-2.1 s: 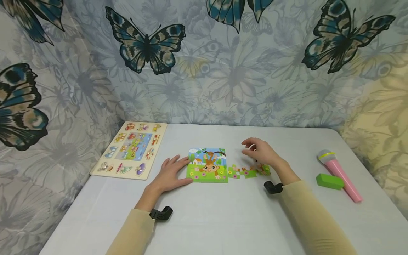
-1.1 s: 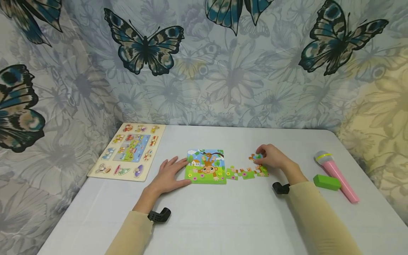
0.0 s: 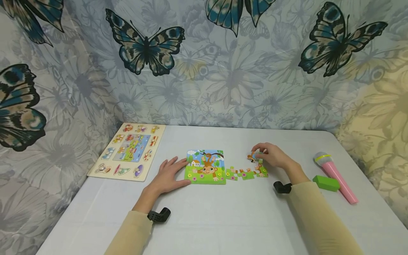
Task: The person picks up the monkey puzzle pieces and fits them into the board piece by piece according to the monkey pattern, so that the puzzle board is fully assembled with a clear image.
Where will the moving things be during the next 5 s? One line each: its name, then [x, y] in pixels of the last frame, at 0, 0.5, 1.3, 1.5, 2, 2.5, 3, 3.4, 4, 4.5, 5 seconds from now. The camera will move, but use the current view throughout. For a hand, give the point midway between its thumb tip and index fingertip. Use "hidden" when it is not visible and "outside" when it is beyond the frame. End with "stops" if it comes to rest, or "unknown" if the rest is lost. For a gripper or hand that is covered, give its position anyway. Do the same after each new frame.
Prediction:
blue puzzle piece with monkey eye: [255, 157] [236, 158] [216, 161] [216, 162] stops
right hand: [260, 155] [242, 156] [218, 162] [218, 162] [217, 163] [217, 165] [216, 166] [215, 167] [218, 162] [235, 160] [242, 167]

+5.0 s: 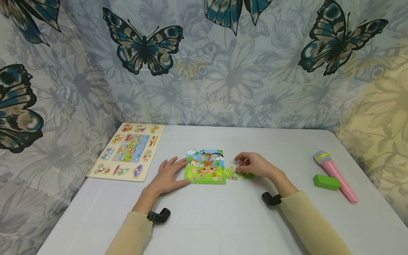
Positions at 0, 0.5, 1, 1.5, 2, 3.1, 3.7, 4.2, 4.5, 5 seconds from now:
green puzzle piece with yellow flower: [231, 174] [231, 174] [231, 173] [231, 174] [233, 174] [203, 171] [195, 172] stops
right hand: [242, 167] [238, 172] [237, 173] [237, 171] [238, 168] [209, 163] [200, 167] [199, 170] [198, 170] [201, 173]

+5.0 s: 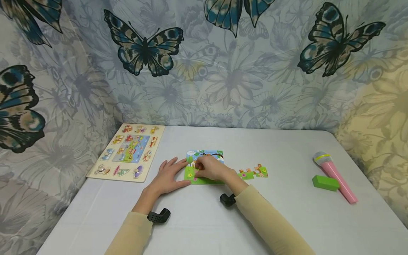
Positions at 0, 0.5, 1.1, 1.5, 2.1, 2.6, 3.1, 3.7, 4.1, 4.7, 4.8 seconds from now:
right hand: [200, 173] [198, 175] [199, 173] [207, 170] [209, 171] [206, 171] [199, 174] [200, 174] [215, 166] [243, 169] [247, 170]

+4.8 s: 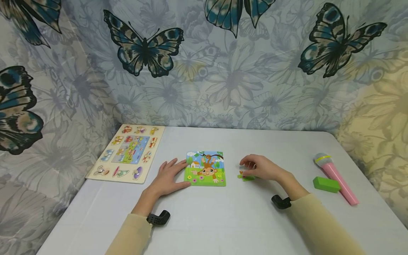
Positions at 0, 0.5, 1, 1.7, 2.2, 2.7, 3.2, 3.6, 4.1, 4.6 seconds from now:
green puzzle piece with pink flower: [247, 176] [246, 176] [246, 176] [247, 175] [235, 173] [218, 171] [206, 175] [205, 176] stops
right hand: [247, 171] [253, 176] [253, 176] [255, 175] [245, 171] [226, 168] [213, 171] [210, 173] [209, 175] [208, 178]

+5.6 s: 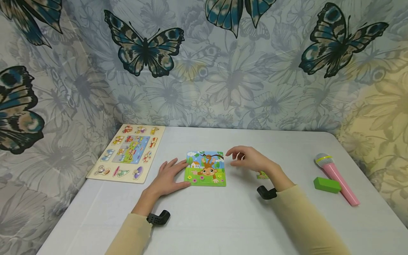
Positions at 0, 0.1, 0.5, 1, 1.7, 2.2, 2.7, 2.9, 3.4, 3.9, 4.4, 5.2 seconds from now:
green puzzle piece with monkey ear: [263, 175] [263, 175] [263, 175] [263, 175] [262, 172] [263, 171] [259, 171] [252, 170] [228, 171] [218, 173] stops
right hand: [234, 161] [240, 160] [256, 162] [266, 169] [267, 172] [268, 169] [265, 165] [259, 164] [235, 165] [224, 168] [222, 172] [221, 177]

